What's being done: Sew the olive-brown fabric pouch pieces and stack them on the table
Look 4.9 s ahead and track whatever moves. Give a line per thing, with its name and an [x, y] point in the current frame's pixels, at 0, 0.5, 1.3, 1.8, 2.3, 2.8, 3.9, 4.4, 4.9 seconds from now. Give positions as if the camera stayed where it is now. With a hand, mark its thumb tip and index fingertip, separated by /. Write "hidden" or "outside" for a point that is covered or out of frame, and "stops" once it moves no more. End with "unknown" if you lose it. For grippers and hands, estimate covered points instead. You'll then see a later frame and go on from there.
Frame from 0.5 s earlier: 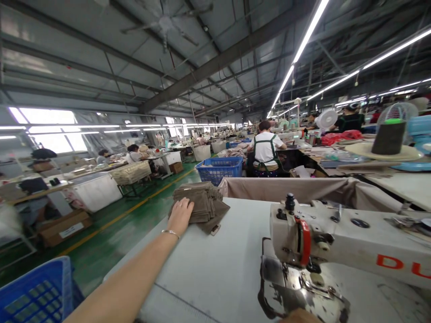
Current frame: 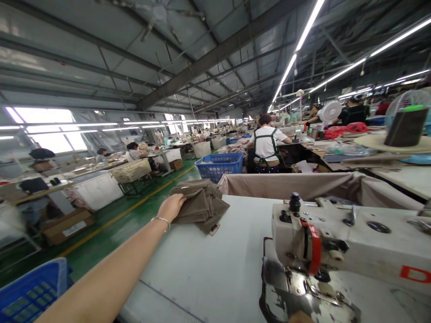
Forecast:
olive-brown fabric pouch: [189, 201] [233, 303] outside outside outside [264, 282] [254, 275] stops
left hand: [188, 199]/[187, 194] [226, 311]/[229, 284] outside outside outside [285, 255]/[280, 249] [279, 299]/[290, 293] [282, 302]/[292, 295] [281, 297]/[292, 292]

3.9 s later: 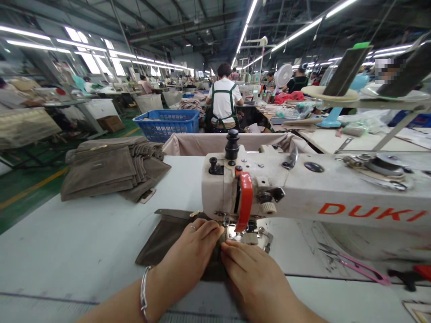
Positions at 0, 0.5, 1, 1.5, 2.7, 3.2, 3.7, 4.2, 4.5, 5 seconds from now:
olive-brown fabric pouch: [181, 242] [180, 245] [181, 244] [179, 245] [185, 239] [187, 228] [189, 229] [188, 227] [188, 228] [188, 222]
left hand: [212, 249]/[223, 239] [215, 250]/[224, 241] [214, 247]/[225, 238] [214, 247]/[226, 238] [217, 264]/[234, 254] [218, 256]/[230, 252] [220, 258]/[229, 260] [217, 255]/[227, 257] [218, 258]/[229, 261] [219, 251]/[227, 255]
right hand: [229, 270]/[219, 256] [231, 266]/[220, 257] [233, 269]/[220, 259] [232, 274]/[218, 263] [234, 288]/[222, 289] [238, 278]/[224, 271] [243, 270]/[231, 269] [242, 275]/[226, 267] [245, 269]/[230, 266] [244, 271]/[223, 255]

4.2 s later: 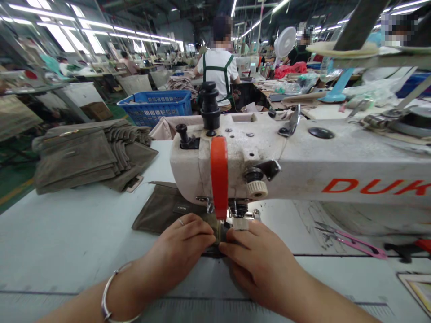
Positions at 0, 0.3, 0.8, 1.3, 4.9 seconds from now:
olive-brown fabric pouch: [176, 214] [176, 215] [176, 209] [174, 192] hidden
pink thread snips: [351, 241] [351, 241] [351, 241] [351, 241] [292, 228]
left hand: [208, 240]/[219, 242] [209, 243]/[221, 245] [210, 237]/[219, 239] [211, 215]/[217, 219] unknown
right hand: [235, 258]/[218, 251] [237, 253]/[222, 250] [237, 254]/[215, 239] [231, 244]/[219, 228] [285, 226]/[275, 217]

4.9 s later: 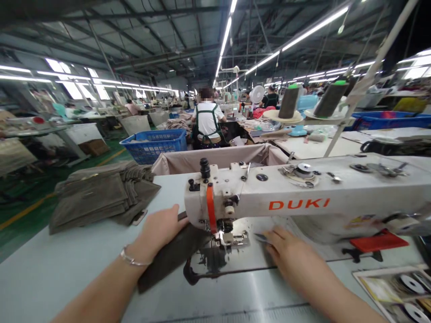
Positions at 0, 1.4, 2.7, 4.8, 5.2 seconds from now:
olive-brown fabric pouch: hidden [170, 238] [188, 297] [190, 287] [189, 293]
pink thread snips: [273, 242] [302, 257] stops
right hand: [270, 243]/[262, 236] [231, 269]/[216, 264] [208, 299]/[202, 311] outside outside

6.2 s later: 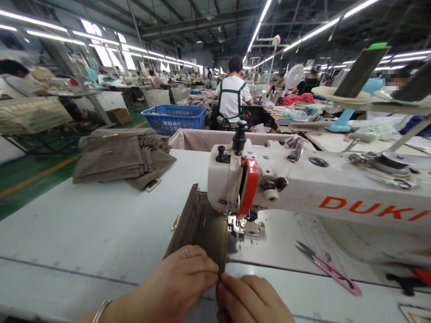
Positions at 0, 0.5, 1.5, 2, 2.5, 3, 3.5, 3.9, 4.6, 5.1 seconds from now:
olive-brown fabric pouch: [200, 231] [202, 215] [201, 194] [197, 195] [184, 249] [184, 249] [190, 228] [190, 224] [192, 211] [189, 212]
left hand: [208, 278]/[225, 286] [212, 249]/[226, 252] [217, 219]/[225, 222] [208, 229]/[213, 223] [211, 282]/[223, 265] [214, 282]/[230, 266] [219, 256]/[230, 247] [217, 249]/[228, 243] [216, 236]/[224, 235] [222, 234]/[227, 237]
right hand: [230, 296]/[220, 286] [229, 276]/[220, 258] [232, 252]/[222, 237] [233, 250]/[223, 243] [236, 265]/[224, 266] [239, 259]/[223, 253] [243, 250]/[227, 242] [240, 254]/[226, 244] [241, 236]/[246, 248] [236, 242]/[228, 243]

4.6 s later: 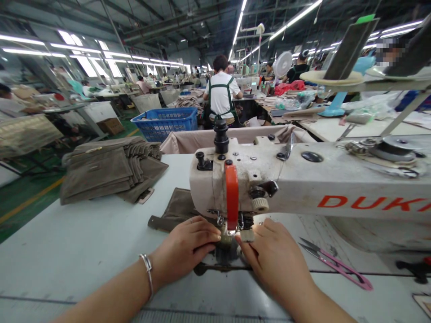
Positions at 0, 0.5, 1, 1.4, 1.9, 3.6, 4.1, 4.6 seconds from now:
olive-brown fabric pouch: [96, 171] [96, 171] [96, 171] [96, 171] [96, 171] [96, 171] [97, 168] [160, 258]
left hand: [215, 244]/[223, 241] [221, 241]/[227, 243] [220, 231]/[225, 233] [220, 231]/[224, 233] [220, 231]/[225, 231] [81, 220]/[91, 213] [99, 174]/[99, 167] [146, 267]/[150, 241]
right hand: [242, 240]/[248, 251] [237, 247]/[228, 249] [238, 238]/[230, 238] [237, 235]/[227, 232] [237, 237]/[230, 239] unknown

